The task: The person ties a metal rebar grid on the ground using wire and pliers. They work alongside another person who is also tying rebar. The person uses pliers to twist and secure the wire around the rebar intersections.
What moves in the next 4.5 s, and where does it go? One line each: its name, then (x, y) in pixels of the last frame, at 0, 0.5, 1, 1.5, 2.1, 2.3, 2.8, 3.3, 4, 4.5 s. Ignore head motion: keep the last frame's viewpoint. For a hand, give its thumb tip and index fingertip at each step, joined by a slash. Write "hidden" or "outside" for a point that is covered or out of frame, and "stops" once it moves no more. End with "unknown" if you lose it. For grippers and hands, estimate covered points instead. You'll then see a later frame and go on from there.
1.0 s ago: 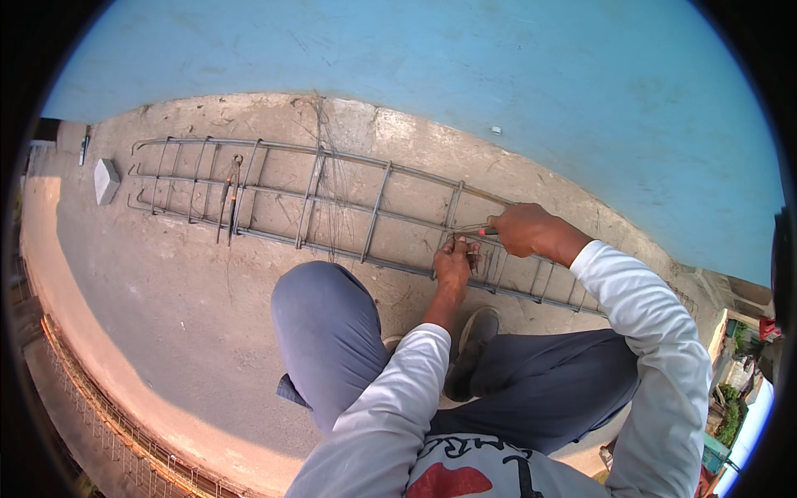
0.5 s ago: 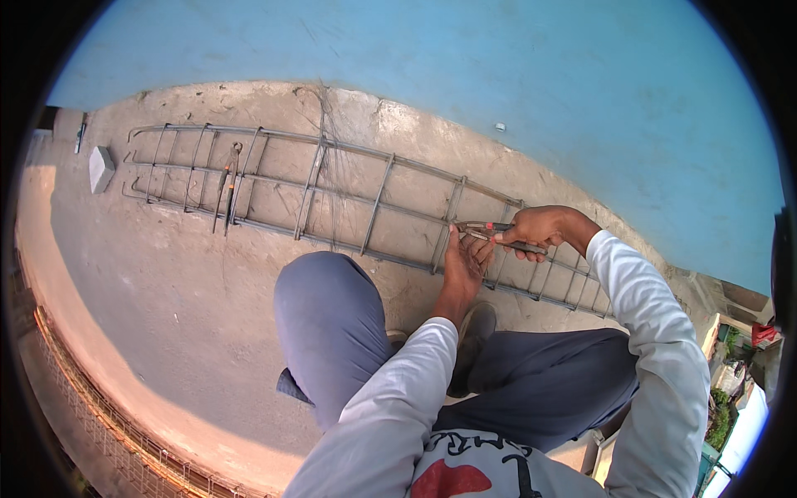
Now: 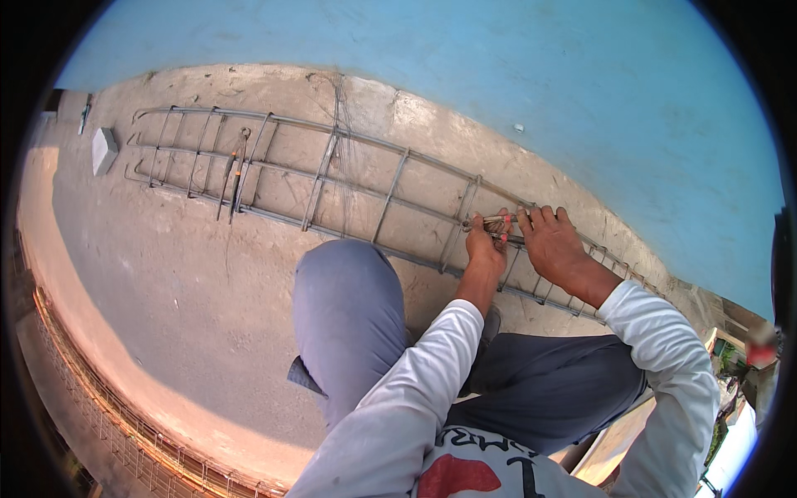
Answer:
pliers with red and black handles: (503, 227) (504, 221) (495, 248) (486, 213) (469, 226) (473, 227) (483, 231) (492, 234) (487, 274) (487, 316)
left hand: (473, 214)/(494, 212) (459, 207)/(492, 210) (455, 209)/(469, 208) (444, 184)/(451, 183) (449, 193)/(456, 198) (445, 184)/(450, 194) (453, 198)/(467, 212) (450, 212)/(460, 218) (438, 237)/(432, 238) (429, 243)/(424, 243)
right hand: (531, 241)/(523, 213) (533, 219)/(527, 210) (489, 259)/(497, 273) (511, 234)/(514, 224) (479, 231)/(482, 227) (498, 228)/(503, 214) (491, 228)/(497, 224) (505, 259)/(515, 237) (488, 297)/(483, 300) (488, 345)/(486, 323)

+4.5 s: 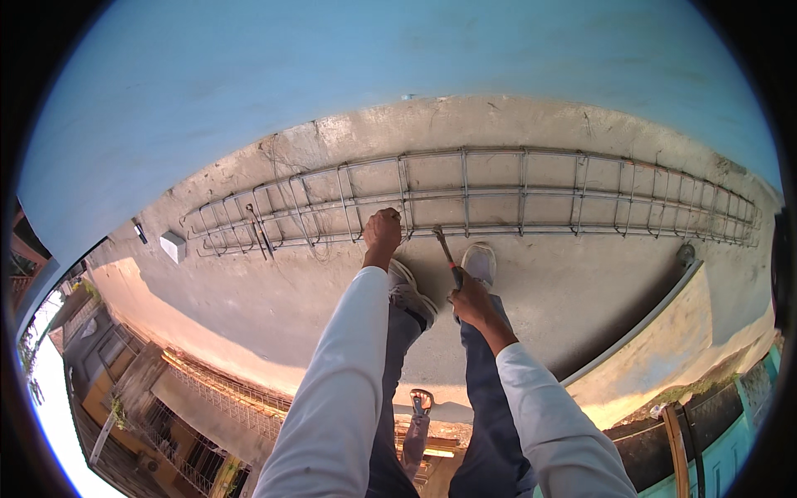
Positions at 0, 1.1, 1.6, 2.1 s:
pliers with red and black handles: (452, 265) (434, 225) (423, 229) (407, 227)
small bundle of tie wire: (395, 217) (407, 219) (413, 220) (405, 216)
left hand: (397, 217)/(397, 217) (410, 220)/(413, 216) (418, 220)/(420, 216) (408, 221)/(411, 215)
right hand: (454, 291)/(457, 270) (437, 235)/(441, 232) (423, 221)/(424, 233) (403, 216)/(407, 227)

